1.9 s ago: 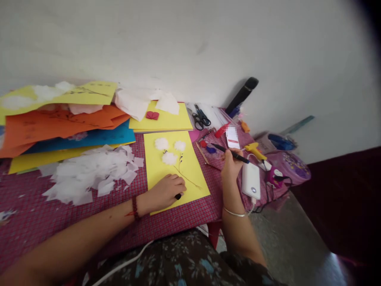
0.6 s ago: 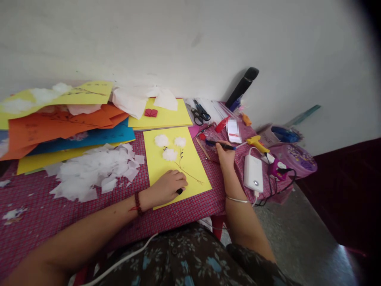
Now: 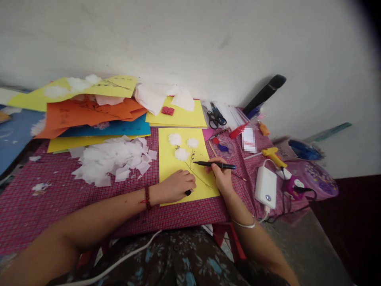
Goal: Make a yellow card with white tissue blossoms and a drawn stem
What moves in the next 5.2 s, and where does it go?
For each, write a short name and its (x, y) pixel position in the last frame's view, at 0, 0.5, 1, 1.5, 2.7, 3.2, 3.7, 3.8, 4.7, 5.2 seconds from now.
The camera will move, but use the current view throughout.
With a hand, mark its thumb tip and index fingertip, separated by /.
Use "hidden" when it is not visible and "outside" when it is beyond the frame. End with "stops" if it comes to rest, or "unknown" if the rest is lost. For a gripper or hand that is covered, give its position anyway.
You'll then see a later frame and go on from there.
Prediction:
black brush pen: (215, 164) (213, 166) (219, 158) (256, 150) (235, 148) (212, 148) (210, 149) (210, 149) (238, 146) (236, 146)
right hand: (211, 163)/(210, 162) (209, 164)/(208, 163) (218, 155)/(215, 153) (250, 145)/(252, 148) (231, 145)/(233, 146) (207, 146)/(208, 147) (204, 147)/(206, 148) (207, 146)/(209, 148) (236, 144)/(237, 145) (235, 144)/(236, 145)

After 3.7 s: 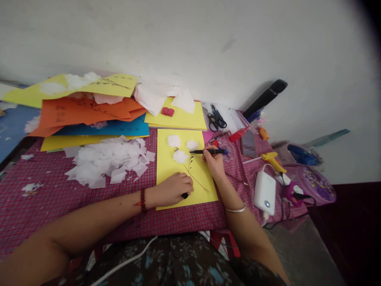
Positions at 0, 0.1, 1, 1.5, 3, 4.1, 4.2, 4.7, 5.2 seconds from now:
black brush pen: (209, 152) (210, 153) (238, 150) (235, 150) (249, 153) (242, 152) (244, 152) (226, 155) (207, 158)
right hand: (204, 150)/(205, 151) (207, 150)/(208, 151) (235, 148)/(237, 149) (235, 148)/(236, 149) (249, 149)/(248, 151) (242, 149)/(245, 152) (243, 150)/(245, 152) (228, 152)/(229, 153) (207, 154)/(208, 156)

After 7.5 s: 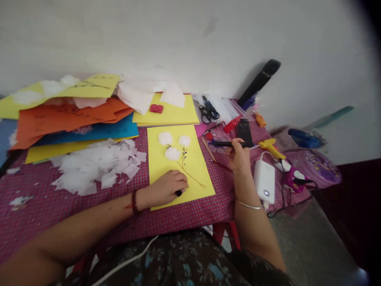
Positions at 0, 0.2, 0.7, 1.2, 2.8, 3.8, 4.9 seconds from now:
black brush pen: (229, 144) (206, 150) (200, 151) (200, 152) hidden (197, 159) (200, 155)
small black pen cap: (178, 192) (178, 193) (179, 193) (179, 193) (175, 197) (167, 199) (167, 199)
left hand: (184, 190)/(187, 192) (183, 190)/(186, 192) (182, 190)/(186, 192) (182, 190)/(186, 192) (180, 193)/(186, 193) (170, 196)/(178, 190) (169, 195)/(177, 192)
right hand: (231, 140)/(232, 143) (206, 148)/(207, 149) (199, 149)/(199, 151) (200, 149)/(200, 152) unknown

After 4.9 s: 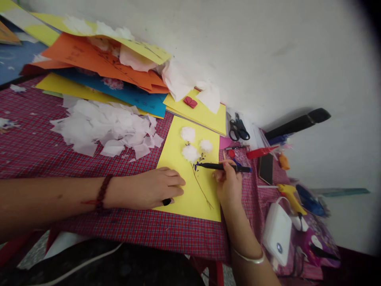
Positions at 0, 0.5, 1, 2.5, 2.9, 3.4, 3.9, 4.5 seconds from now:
black brush pen: (223, 167) (217, 167) (227, 168) (258, 169) (241, 168) (217, 167) (249, 167) (261, 169)
right hand: (223, 162)/(222, 165) (215, 162)/(216, 165) (228, 162)/(230, 167) (262, 166)/(259, 167) (248, 165)/(247, 167) (219, 161)/(218, 165) (254, 162)/(251, 165) (266, 164)/(262, 168)

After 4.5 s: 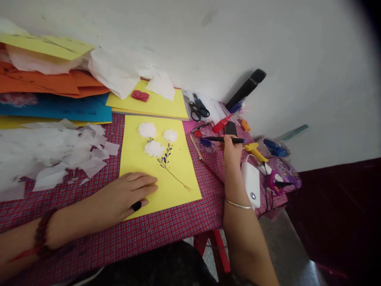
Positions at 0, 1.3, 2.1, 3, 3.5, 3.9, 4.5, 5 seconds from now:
black brush pen: (223, 140) (189, 155) (222, 140) (229, 140) (221, 140) (202, 151) (190, 155) (188, 156)
right hand: (225, 134)/(223, 138) (186, 150)/(186, 154) (222, 135)/(221, 139) (226, 135)/(228, 138) (220, 135)/(222, 138) (201, 146)/(200, 150) (186, 151)/(186, 155) (184, 152)/(185, 155)

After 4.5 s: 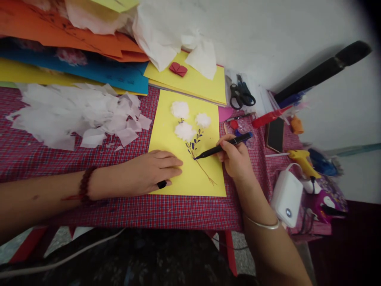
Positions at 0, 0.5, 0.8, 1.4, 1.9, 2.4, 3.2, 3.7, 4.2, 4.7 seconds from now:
black brush pen: (223, 146) (221, 146) (263, 139) (283, 138) (270, 136) (263, 135) (236, 168) (227, 166) (290, 153) (264, 145)
small black pen cap: (161, 184) (161, 184) (161, 184) (150, 181) (158, 178) (157, 177) (161, 177) (162, 178) (158, 177) (157, 176)
left hand: (168, 181)/(183, 175) (168, 180)/(182, 176) (170, 180)/(181, 175) (167, 173)/(171, 175) (166, 172)/(163, 176) (166, 172)/(161, 175) (164, 174)/(163, 176) (164, 174)/(162, 176) (161, 172)/(162, 176) (164, 173)/(169, 172)
right hand: (220, 140)/(219, 145) (217, 141)/(218, 145) (268, 131)/(262, 137) (298, 128)/(283, 136) (278, 129)/(273, 135) (263, 129)/(262, 132) (233, 162)/(229, 162) (222, 162)/(221, 161) (294, 148)/(291, 151) (268, 142)/(269, 145)

